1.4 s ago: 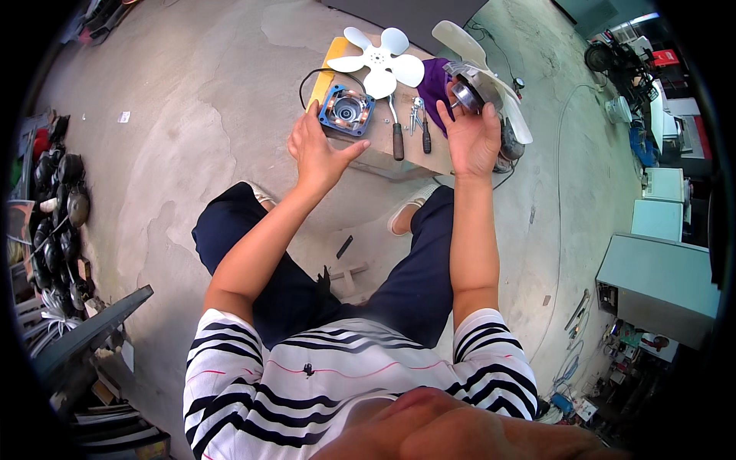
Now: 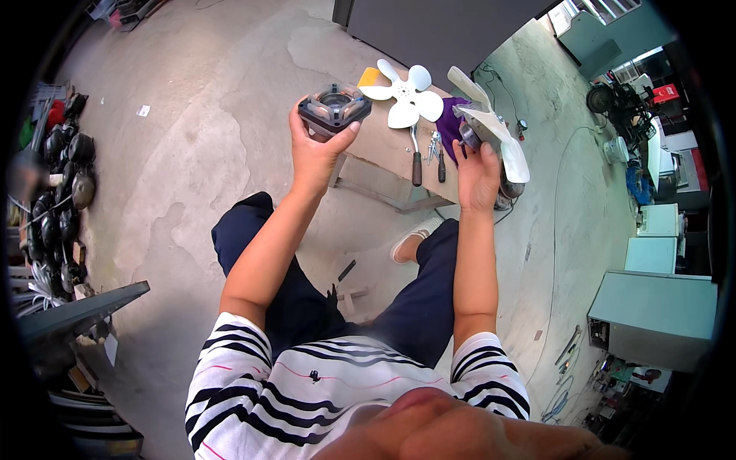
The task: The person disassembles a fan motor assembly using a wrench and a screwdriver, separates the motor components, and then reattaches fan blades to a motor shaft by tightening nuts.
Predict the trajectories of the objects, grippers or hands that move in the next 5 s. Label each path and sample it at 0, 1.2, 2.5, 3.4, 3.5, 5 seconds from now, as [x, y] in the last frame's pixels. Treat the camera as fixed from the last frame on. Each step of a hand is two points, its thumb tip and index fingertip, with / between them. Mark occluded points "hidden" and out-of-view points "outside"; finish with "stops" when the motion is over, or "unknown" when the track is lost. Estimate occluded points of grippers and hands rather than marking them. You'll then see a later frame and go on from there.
square motor stator housing with black cord: [335, 109] [323, 113] [353, 144] [354, 137] [355, 136] [326, 138]
large white fan blade with rotor and metal cover: [485, 122] [389, 66] [383, 90] [380, 85] [381, 84] [367, 99]
left hand: [356, 126]/[313, 96] [348, 146]/[308, 87] [331, 126]/[352, 102] [331, 128]/[345, 99] [331, 128]/[344, 98] [274, 113]/[335, 91]
right hand: [485, 146]/[484, 122] [378, 99]/[402, 63] [384, 123]/[392, 81] [376, 111]/[389, 74] [377, 110]/[391, 75] [354, 124]/[367, 92]

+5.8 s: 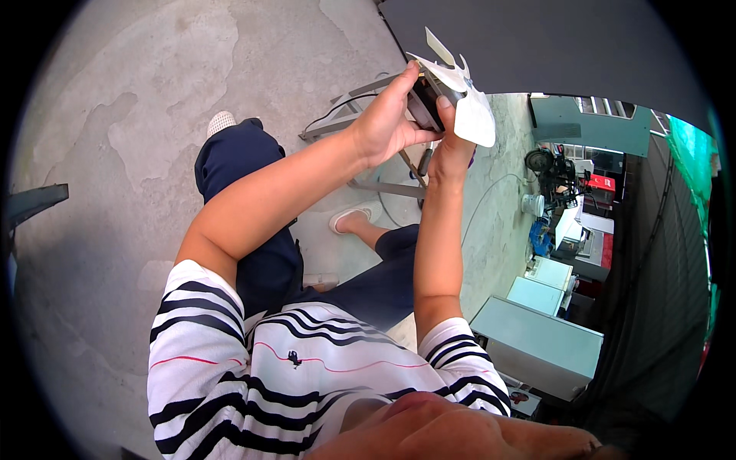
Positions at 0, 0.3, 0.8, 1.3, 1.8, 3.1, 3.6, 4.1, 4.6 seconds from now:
square motor stator housing with black cord: [424, 105] [428, 101] [433, 99] [438, 98] [444, 99] [449, 106] [456, 109] [454, 120] [450, 129]
large white fan blade with rotor and metal cover: [459, 91] [458, 85] [461, 83] [465, 83] [469, 83] [472, 87] [480, 92] [482, 109] [479, 123]
left hand: [415, 60]/[447, 73] [416, 75]/[431, 74] [427, 81]/[424, 73] [434, 80]/[426, 70] [438, 82]/[431, 71] [446, 95]/[435, 79] [457, 107]/[444, 87] [459, 128]/[443, 88] [461, 148]/[442, 93]
right hand: [441, 100]/[455, 81] [445, 95]/[456, 77] [459, 97]/[457, 84] [464, 100]/[463, 85] [468, 101]/[467, 90] [477, 105]/[469, 94] [490, 112]/[479, 93] [484, 133]/[484, 103] [476, 149]/[484, 121]

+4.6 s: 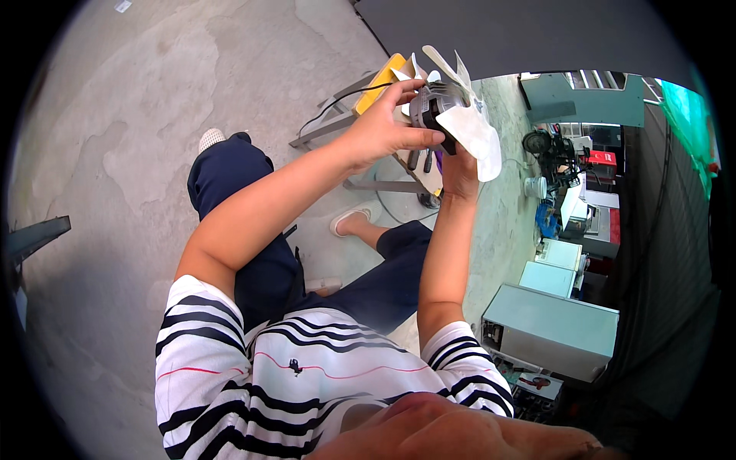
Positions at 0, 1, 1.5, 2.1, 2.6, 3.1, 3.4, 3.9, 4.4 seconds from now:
square motor stator housing with black cord: [430, 120] [421, 117] [417, 115] [417, 111] [417, 108] [419, 110] [419, 106] [416, 103] [412, 110]
large white fan blade with rotor and metal cover: [461, 110] [475, 100] [456, 93] [452, 91] [450, 87] [456, 87] [454, 86] [456, 85] [449, 86]
left hand: [441, 137]/[419, 84] [401, 76]/[429, 102] [391, 68]/[430, 100] [390, 69]/[431, 94] [391, 67]/[431, 90] [385, 54]/[441, 96] [417, 78]/[439, 103] [386, 57]/[439, 107] [383, 57]/[444, 109]
right hand: [460, 137]/[467, 107] [473, 126]/[480, 96] [450, 121]/[453, 93] [459, 122]/[451, 92] [461, 117]/[449, 87] [449, 113]/[450, 85] [453, 113]/[451, 86] [461, 119]/[456, 83] [458, 125]/[445, 87]

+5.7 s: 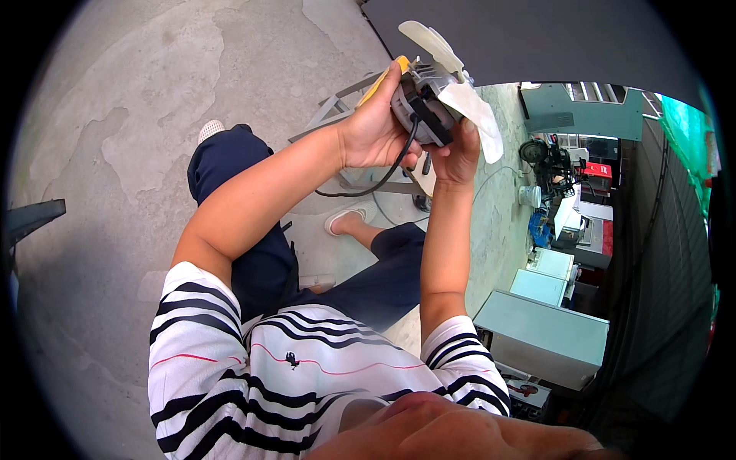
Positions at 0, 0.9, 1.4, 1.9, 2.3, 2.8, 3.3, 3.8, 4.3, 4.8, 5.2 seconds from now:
square motor stator housing with black cord: [420, 113] [418, 113] [417, 114] [413, 119] [413, 130] [421, 126] [414, 122] [415, 121] [406, 126] [407, 130] [417, 128]
large white fan blade with rotor and metal cover: [453, 89] [450, 90] [449, 93] [447, 101] [450, 119] [449, 108] [443, 105] [441, 101] [436, 108] [436, 113] [441, 108]
left hand: [389, 59]/[452, 115] [393, 64]/[450, 112] [393, 63]/[447, 117] [393, 67]/[445, 117] [406, 75]/[447, 113] [399, 77]/[451, 104] [386, 74]/[443, 105] [387, 79]/[444, 115] [389, 87]/[438, 121] [391, 94]/[436, 128] [396, 87]/[439, 118]
right hand: [470, 119]/[448, 86] [457, 121]/[436, 94] [449, 123]/[445, 88] [435, 135]/[442, 99] [446, 155]/[452, 109] [460, 137]/[442, 101] [446, 132]/[435, 97] [446, 130]/[429, 101] [427, 132]/[428, 106] [431, 138]/[428, 107] [452, 136]/[435, 110]

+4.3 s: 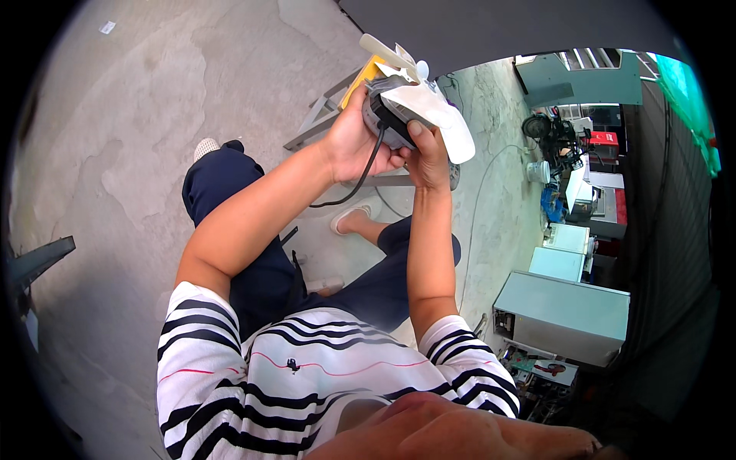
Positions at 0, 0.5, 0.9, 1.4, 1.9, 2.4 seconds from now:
square motor stator housing with black cord: [388, 120] [389, 123] [399, 120] [401, 128] [402, 125] [393, 121]
left hand: [364, 82]/[420, 110] [367, 89]/[418, 117] [371, 81]/[422, 106] [379, 86]/[420, 114] [376, 83]/[418, 108] [367, 84]/[412, 107]
right hand: [408, 123]/[409, 96] [414, 129]/[409, 96] [437, 123]/[418, 98] [431, 134]/[425, 106] [428, 126]/[424, 99] [419, 123]/[414, 96]

